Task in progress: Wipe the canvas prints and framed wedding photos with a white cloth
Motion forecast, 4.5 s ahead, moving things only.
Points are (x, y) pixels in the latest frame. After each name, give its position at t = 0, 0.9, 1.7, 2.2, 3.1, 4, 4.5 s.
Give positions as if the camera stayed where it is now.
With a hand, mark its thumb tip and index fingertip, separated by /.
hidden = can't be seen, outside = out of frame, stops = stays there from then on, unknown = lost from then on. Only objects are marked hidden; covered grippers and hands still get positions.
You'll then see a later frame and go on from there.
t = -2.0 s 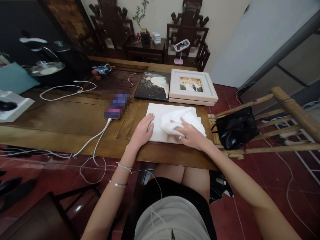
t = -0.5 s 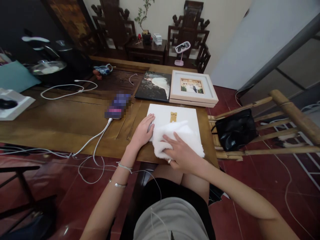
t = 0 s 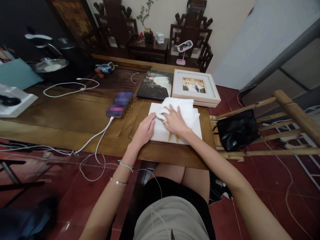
white cloth: (178, 113) (167, 112) (200, 131) (197, 120) (196, 124) (183, 111) (179, 142)
right hand: (165, 120)/(162, 115) (155, 110)/(155, 112) (193, 140)/(190, 139) (189, 122)/(191, 126) (187, 124)/(184, 125) (174, 119)/(171, 115) (174, 164)/(165, 160)

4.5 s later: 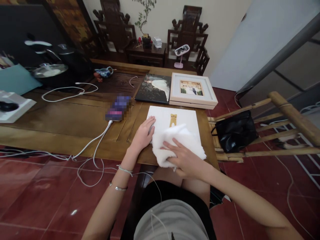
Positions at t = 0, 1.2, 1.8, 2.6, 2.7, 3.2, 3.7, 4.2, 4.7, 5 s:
white cloth: (177, 144) (178, 117) (174, 132) (191, 114) (196, 118) (197, 132) (196, 127) (197, 127) (199, 133) (198, 141)
left hand: (154, 127)/(158, 120) (155, 127)/(158, 120) (154, 120)/(157, 115) (156, 126)/(158, 117) stops
right hand: (173, 167)/(164, 163) (166, 125)/(162, 122) (175, 145)/(166, 146) (182, 109)/(180, 110) (189, 117)/(187, 119) (191, 139)/(189, 139) (189, 132)/(186, 130) (190, 127)/(190, 130) (191, 137)/(189, 137) (196, 150)/(195, 153)

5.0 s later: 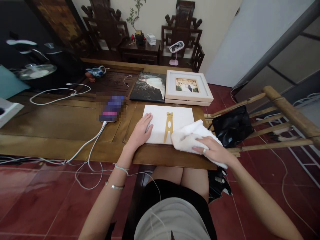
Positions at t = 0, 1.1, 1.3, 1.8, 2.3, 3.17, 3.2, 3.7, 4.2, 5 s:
white cloth: (195, 139) (178, 116) (178, 120) (179, 116) (177, 135) (175, 130) (176, 134) (180, 122) (177, 116) (173, 122)
right hand: (193, 147)/(192, 150) (169, 120)/(166, 119) (169, 130)/(165, 128) (170, 122)/(166, 119) (172, 148)/(164, 144) (170, 141)/(163, 136) (170, 144)/(163, 138) (172, 134)/(165, 132) (168, 124)/(164, 121) (166, 134)/(160, 130)

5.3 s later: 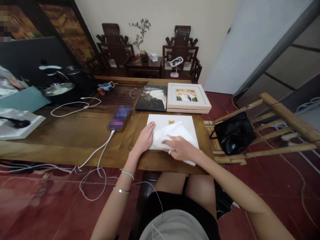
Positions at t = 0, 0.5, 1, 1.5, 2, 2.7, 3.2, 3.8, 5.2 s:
white cloth: (173, 138) (172, 134) (174, 123) (166, 139) (163, 118) (196, 141) (192, 122) (197, 140) (191, 130)
left hand: (153, 131)/(157, 125) (153, 131)/(157, 125) (154, 131)/(157, 124) (145, 124)/(152, 119) (154, 132)/(156, 125) stops
right hand: (167, 149)/(163, 145) (164, 150)/(158, 146) (165, 129)/(161, 125) (163, 155)/(157, 155) (153, 116)/(152, 117) (190, 151)/(189, 152) (185, 119)/(188, 125) (191, 142)/(196, 149) (183, 131)/(185, 136)

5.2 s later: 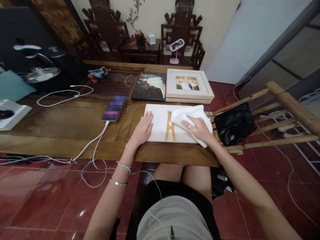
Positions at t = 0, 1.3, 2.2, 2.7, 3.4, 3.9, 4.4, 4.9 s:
white cloth: (191, 121) (178, 124) (173, 116) (166, 131) (164, 108) (194, 128) (186, 117) (182, 139)
left hand: (152, 123)/(154, 115) (152, 123)/(154, 115) (152, 123)/(154, 115) (146, 116)/(151, 111) (152, 123)/(155, 116) stops
right hand: (183, 122)/(185, 128) (169, 127)/(168, 129) (163, 119)/(161, 119) (167, 147)/(158, 147) (153, 105)/(153, 106) (189, 136)/(188, 137) (181, 123)/(174, 117) (184, 156)/(171, 159)

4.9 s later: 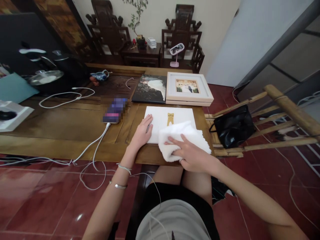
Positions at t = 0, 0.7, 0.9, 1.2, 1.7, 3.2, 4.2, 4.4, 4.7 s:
white cloth: (182, 141) (169, 131) (177, 130) (194, 116) (197, 133) (189, 135) (172, 115) (164, 113) (167, 134)
left hand: (152, 125)/(155, 118) (150, 120)/(153, 115) (153, 122)/(155, 118) (153, 123)/(155, 118) (153, 125)/(155, 118) (153, 125)/(155, 118) (153, 125)/(155, 117) (140, 116)/(142, 107) (146, 118)/(149, 111)
right hand: (184, 158)/(170, 161) (165, 150)/(158, 150) (185, 145)/(170, 146) (192, 128)/(182, 124) (204, 150)/(191, 149) (194, 146)/(180, 143) (166, 125)/(157, 121) (158, 128)/(151, 125) (169, 150)/(161, 153)

